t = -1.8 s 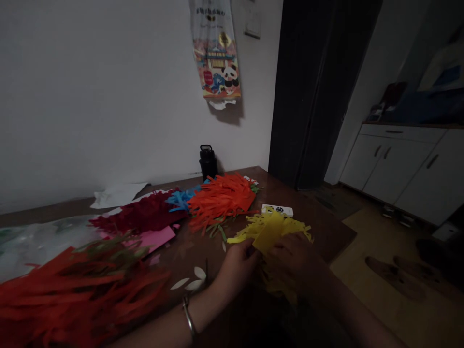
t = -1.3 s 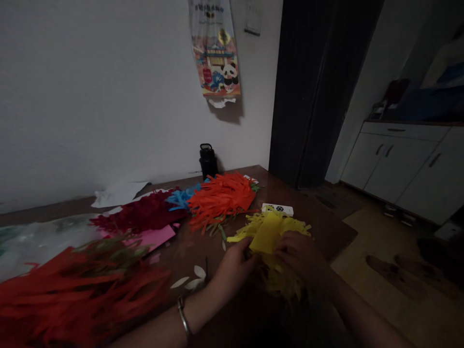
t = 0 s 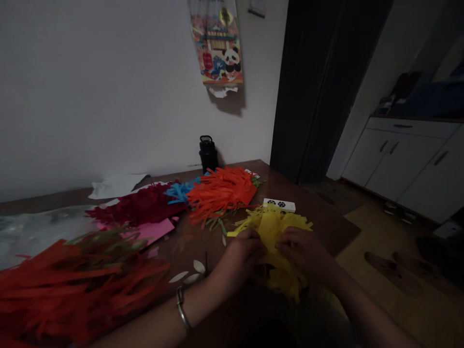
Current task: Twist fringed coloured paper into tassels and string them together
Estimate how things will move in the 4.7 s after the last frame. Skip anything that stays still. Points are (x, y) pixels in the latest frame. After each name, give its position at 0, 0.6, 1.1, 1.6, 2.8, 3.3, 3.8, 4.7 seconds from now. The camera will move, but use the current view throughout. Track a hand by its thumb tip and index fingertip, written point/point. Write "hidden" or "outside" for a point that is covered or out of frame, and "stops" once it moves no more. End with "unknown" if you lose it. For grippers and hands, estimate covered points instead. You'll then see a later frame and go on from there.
pile of yellow fringed paper: (274, 242) (275, 242) (273, 242) (274, 246) (271, 259) (272, 259) (268, 237) (269, 203)
thin stack of yellow fringed sheets: hidden hidden hidden hidden hidden hidden (305, 212) (354, 230)
left hand: (263, 251)/(267, 261) (265, 249)/(267, 264) (263, 248)/(269, 254) (259, 248)/(267, 248) (253, 238)/(260, 227) (252, 236)/(261, 228) (240, 223)/(240, 229) (299, 239)/(283, 196)
right hand: (277, 244)/(277, 253) (274, 250)/(276, 256) (277, 245)/(276, 251) (278, 236)/(278, 244) (278, 212)/(279, 222) (279, 211)/(279, 229) (323, 191)/(316, 200) (384, 233)/(365, 230)

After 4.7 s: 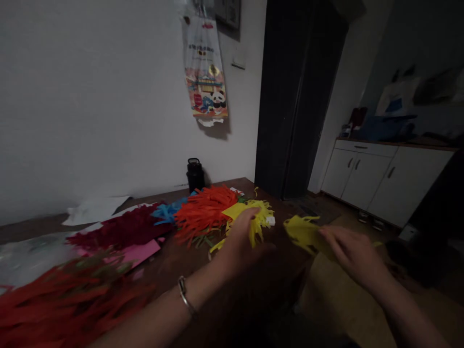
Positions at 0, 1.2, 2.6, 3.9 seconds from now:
pile of yellow fringed paper: (251, 218) (242, 232) stops
thin stack of yellow fringed sheets: (308, 235) outside outside outside
left hand: (270, 246)/(258, 212) outside outside outside
right hand: (324, 234)/(316, 234) outside outside outside

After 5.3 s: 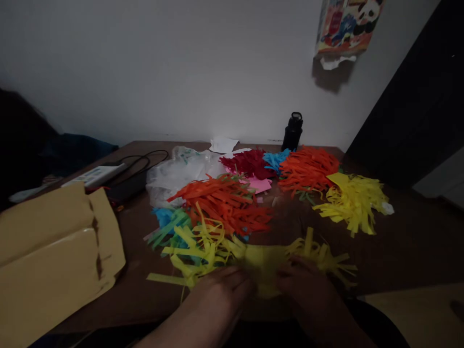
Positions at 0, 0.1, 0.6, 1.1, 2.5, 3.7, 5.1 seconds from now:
thin stack of yellow fringed sheets: (262, 265) (263, 269) (263, 268) (261, 281) stops
yellow fringed paper tassel: (265, 284) (266, 277) (263, 263) (261, 261) (260, 261) (265, 265) (260, 269)
left hand: (243, 295)/(250, 307) (242, 286)/(247, 300) (242, 254)/(244, 258) (234, 260)/(244, 246) (237, 257)/(235, 265) (247, 269)/(246, 279) (249, 265)/(248, 276)
right hand: (288, 286)/(274, 287) (287, 278)/(280, 283) (283, 248)/(283, 253) (276, 278)/(273, 291) (285, 250)/(285, 259) (288, 259)/(282, 266) (271, 260)/(270, 267)

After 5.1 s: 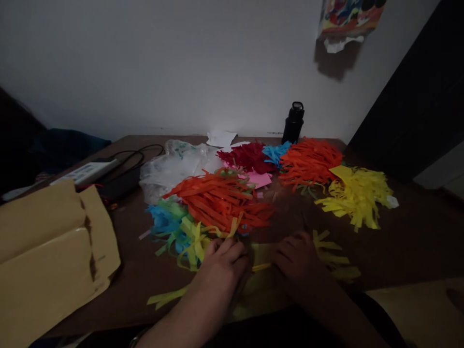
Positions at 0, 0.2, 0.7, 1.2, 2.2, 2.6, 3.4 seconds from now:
yellow fringed paper tassel: (261, 267) (263, 265) (263, 263) (246, 261) (257, 222) (264, 193) outside
left hand: (250, 264)/(248, 274) (244, 263)/(247, 270) (256, 262)/(253, 272) (272, 291)/(287, 289) (274, 301)/(292, 283) (271, 298)/(289, 281) outside
right hand: (273, 258)/(271, 264) (280, 255)/(279, 262) (273, 256)/(268, 264) (271, 252)/(263, 254) (270, 188)/(264, 196) (282, 142)/(272, 147) unknown

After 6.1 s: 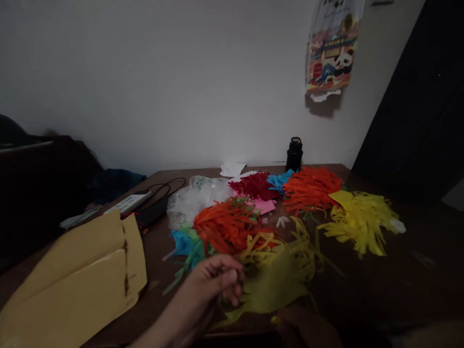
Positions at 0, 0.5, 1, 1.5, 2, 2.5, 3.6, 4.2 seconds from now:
yellow fringed paper tassel: hidden (267, 321) (265, 326) (264, 325) (265, 328) (264, 325) (265, 328) (266, 331)
left hand: (241, 267)/(238, 270) (261, 308)/(260, 318) (263, 319)/(260, 338) (260, 310)/(255, 326) (259, 315)/(257, 331) (258, 320)/(257, 344) (261, 326)/(258, 331) (264, 330)/(261, 333)

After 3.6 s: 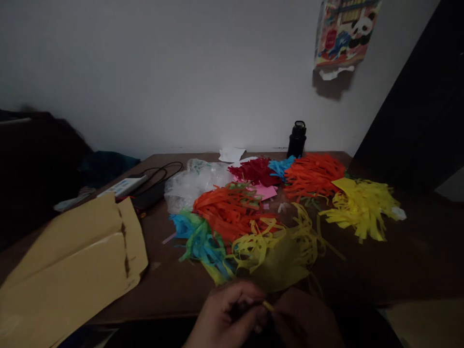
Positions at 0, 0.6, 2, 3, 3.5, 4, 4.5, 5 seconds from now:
thin stack of yellow fringed sheets: (278, 260) (278, 260) (278, 260) (278, 260) (278, 260) (277, 262) (283, 250) (278, 274)
yellow fringed paper tassel: (268, 306) (269, 309) (267, 318) (268, 331) (268, 330) (230, 192) (232, 187) (232, 187)
left hand: (265, 305)/(262, 309) (269, 310)/(264, 312) (264, 318)/(264, 331) (246, 327)/(249, 347) (250, 329)/outside (169, 197)/(173, 204) (281, 314)/(303, 285) (259, 311)/(258, 268)
right hand: (276, 313)/(273, 319) (281, 319)/(271, 319) (280, 321)/(280, 331) (280, 332)/(284, 344) (283, 343)/(277, 345) (306, 296)/(295, 276) (292, 286)/(279, 281) (312, 310)/(293, 303)

